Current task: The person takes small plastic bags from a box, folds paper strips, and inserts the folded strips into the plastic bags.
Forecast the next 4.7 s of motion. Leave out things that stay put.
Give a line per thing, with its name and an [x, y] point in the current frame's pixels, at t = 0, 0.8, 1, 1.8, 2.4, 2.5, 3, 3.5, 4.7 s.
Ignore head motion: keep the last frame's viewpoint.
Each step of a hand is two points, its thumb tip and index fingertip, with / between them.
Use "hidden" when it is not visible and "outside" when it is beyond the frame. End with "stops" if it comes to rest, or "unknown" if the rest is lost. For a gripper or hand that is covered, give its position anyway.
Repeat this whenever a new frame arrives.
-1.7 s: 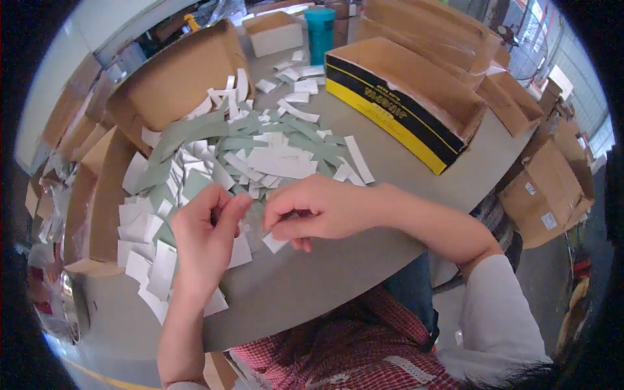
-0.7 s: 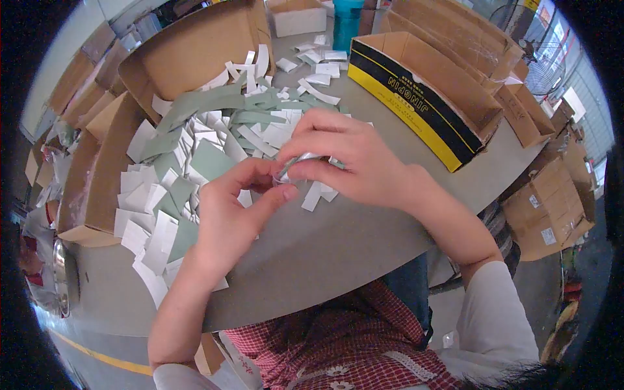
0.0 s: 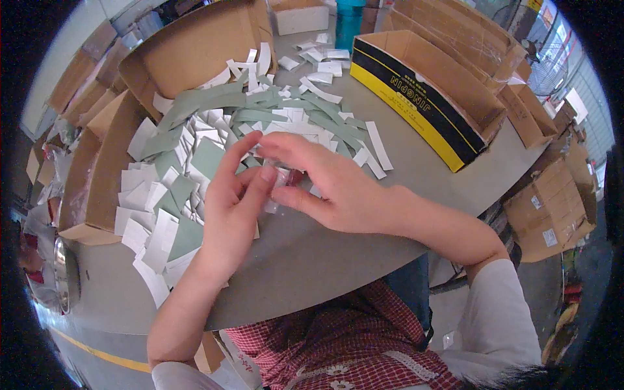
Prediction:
folded white paper strip: [281, 179] [279, 186] [272, 181] [279, 201] [276, 197] [278, 198] [268, 193] [275, 184] [280, 196]
left hand: [270, 172]/[257, 139] [279, 181]/[278, 145] [289, 190]/[275, 149] [275, 181]/[266, 158] [267, 169]/[267, 168] [268, 169]/[268, 169] [264, 168]/[265, 166] [260, 165]/[262, 165] [273, 174]/[271, 170]
right hand: [284, 190]/[271, 148] [294, 178]/[283, 165] [287, 173]/[291, 164] [289, 181]/[293, 172] [284, 185]/[292, 169] [284, 184]/[292, 168] [284, 182]/[291, 170] [297, 165]/[299, 151] [293, 174]/[294, 165]

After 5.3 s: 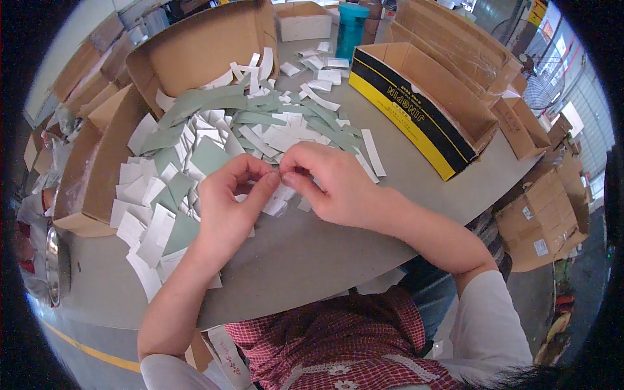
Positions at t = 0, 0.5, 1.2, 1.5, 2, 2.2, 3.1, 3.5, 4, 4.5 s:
small clear plastic bag: [279, 196] [278, 205] [277, 211] [285, 220] [303, 119] [324, 83] [330, 77] stops
folded white paper strip: [278, 199] [277, 209] [275, 214] [287, 223] [302, 120] [324, 84] [330, 77] stops
black and yellow cardboard box of bags: [424, 103] [424, 103] [424, 103] [424, 103] [424, 103] [424, 103] [424, 100] [446, 76] [449, 80] [447, 89]
left hand: [273, 179]/[271, 178] [268, 180]/[266, 182] [274, 190]/[273, 186] [268, 201]/[267, 201] [279, 193]/[280, 186] [320, 236]/[324, 202] [329, 244]/[321, 196] [329, 242]/[326, 198] [329, 244]/[323, 195] [327, 243]/[322, 187]
right hand: [290, 181]/[290, 171] [288, 189]/[293, 191] [290, 200]/[295, 196] [300, 208]/[302, 205] [327, 114]/[326, 123] [350, 87]/[343, 93] [415, 107]/[423, 95] [426, 140]/[425, 117] [424, 136]/[424, 112] [314, 122]/[323, 96]

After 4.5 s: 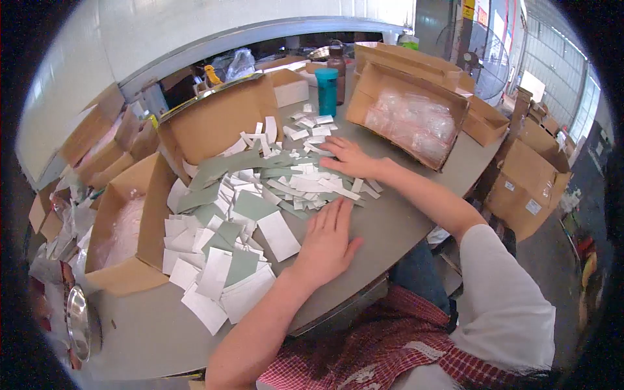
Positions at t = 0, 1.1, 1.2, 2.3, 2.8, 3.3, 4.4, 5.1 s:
small clear plastic bag: hidden hidden hidden [389, 101] [332, 147] [324, 223] [321, 232] [322, 228]
bunch of white and green paper strips: [314, 181] [296, 193] stops
left hand: [358, 241]/[345, 202] [350, 235]/[340, 206] [349, 234]/[342, 204] [352, 230]/[352, 203] [326, 200]/[312, 177] [311, 223]/[308, 221] [312, 228]/[310, 223] [324, 231]/[304, 234]
right hand: [322, 166]/[322, 147] [350, 126]/[345, 115] [381, 123]/[380, 115] [397, 89]/[397, 86] [341, 146]/[339, 141] [327, 212]/[319, 199] [322, 242]/[303, 216] [333, 230]/[309, 216]

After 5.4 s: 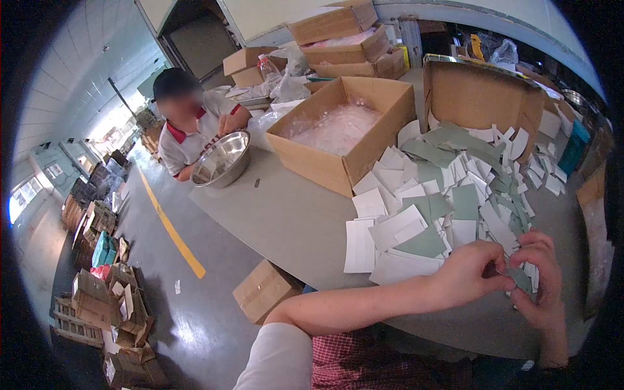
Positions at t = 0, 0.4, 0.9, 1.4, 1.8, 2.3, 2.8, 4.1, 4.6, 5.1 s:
small clear plastic bag: [510, 281] [510, 278] [518, 261] [511, 248] [498, 230] [494, 259] [491, 252] [450, 202] [458, 228] [458, 211]
left hand: [506, 287]/[495, 271] [507, 283]/[496, 268] [510, 250]/[505, 252] [498, 241]/[499, 226] [486, 221]/[481, 194] [479, 266]/[494, 251] [480, 259]/[486, 248] [466, 209]/[451, 209] [460, 232]/[458, 228] [474, 218]/[469, 216]
right hand: [517, 292]/[519, 262] [510, 286]/[521, 266] [524, 268]/[531, 263] [523, 272]/[521, 251] [518, 291]/[513, 248] [483, 315]/[484, 274] [484, 305]/[482, 269] [517, 258]/[520, 255] [528, 245]/[532, 242] [518, 250]/[511, 249]

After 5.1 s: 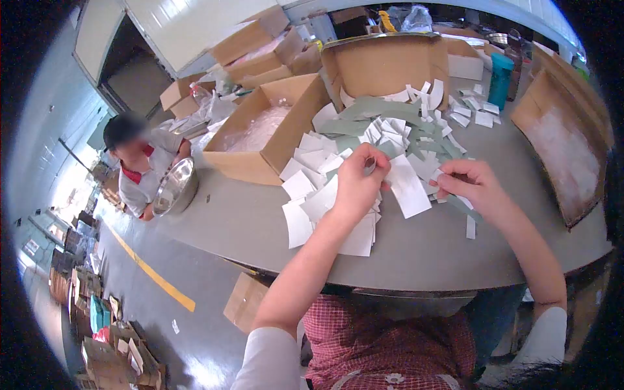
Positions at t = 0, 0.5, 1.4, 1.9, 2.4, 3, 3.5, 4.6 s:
small clear plastic bag: [370, 165] [379, 171] [387, 181] [404, 194] [403, 191] [401, 194] [393, 181] [389, 184]
green and white paper piece: [408, 187] [431, 183] [417, 172] [439, 195] [436, 201] [434, 204] [428, 193] [422, 193]
left hand: [388, 167]/[381, 166] [402, 173]/[394, 171] [409, 172]/[409, 178] [429, 186]/[436, 184] [429, 189]/[430, 184] [428, 190]/[427, 186] [419, 181]/[417, 179] [417, 172]/[412, 188]
right hand: [440, 180]/[434, 182] [440, 191]/[441, 185] [437, 208]/[432, 196] [449, 186]/[439, 165] [448, 185]/[445, 168] [444, 184]/[449, 176] [430, 205]/[432, 203] [428, 214]/[433, 213]

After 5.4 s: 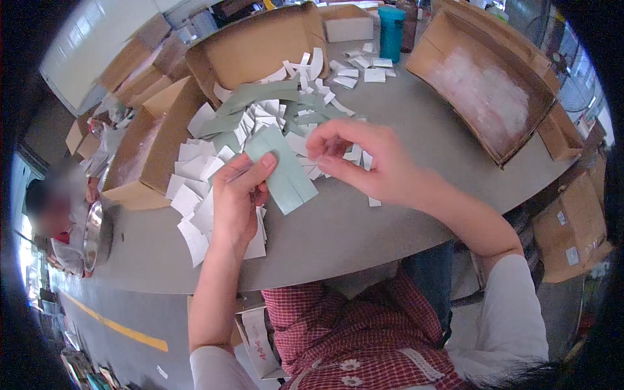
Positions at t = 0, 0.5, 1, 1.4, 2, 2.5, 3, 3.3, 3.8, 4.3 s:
small clear plastic bag: [240, 175] [247, 177] [259, 182] [273, 184] [259, 173] hidden hidden hidden hidden [287, 168]
green and white paper piece: [282, 170] [282, 161] [289, 157] [294, 159] [280, 161] [292, 173] [288, 179] [299, 175] [303, 174] [308, 167]
left hand: [274, 157]/[274, 162] [279, 159]/[279, 159] [292, 167]/[291, 168] [296, 173]/[291, 169] [281, 172]/[284, 156] [286, 167]/[296, 166] [283, 164]/[288, 163] [286, 162]/[299, 166] [291, 161]/[305, 168] [279, 157]/[279, 147]
right hand: [320, 176]/[311, 161] [310, 196]/[302, 184] [306, 160]/[308, 174] [304, 159]/[306, 175] [309, 191]/[285, 183] [307, 192]/[299, 180] [311, 187]/[305, 177] [314, 179]/[312, 169] [311, 175]/[308, 164] [321, 176]/[311, 167]

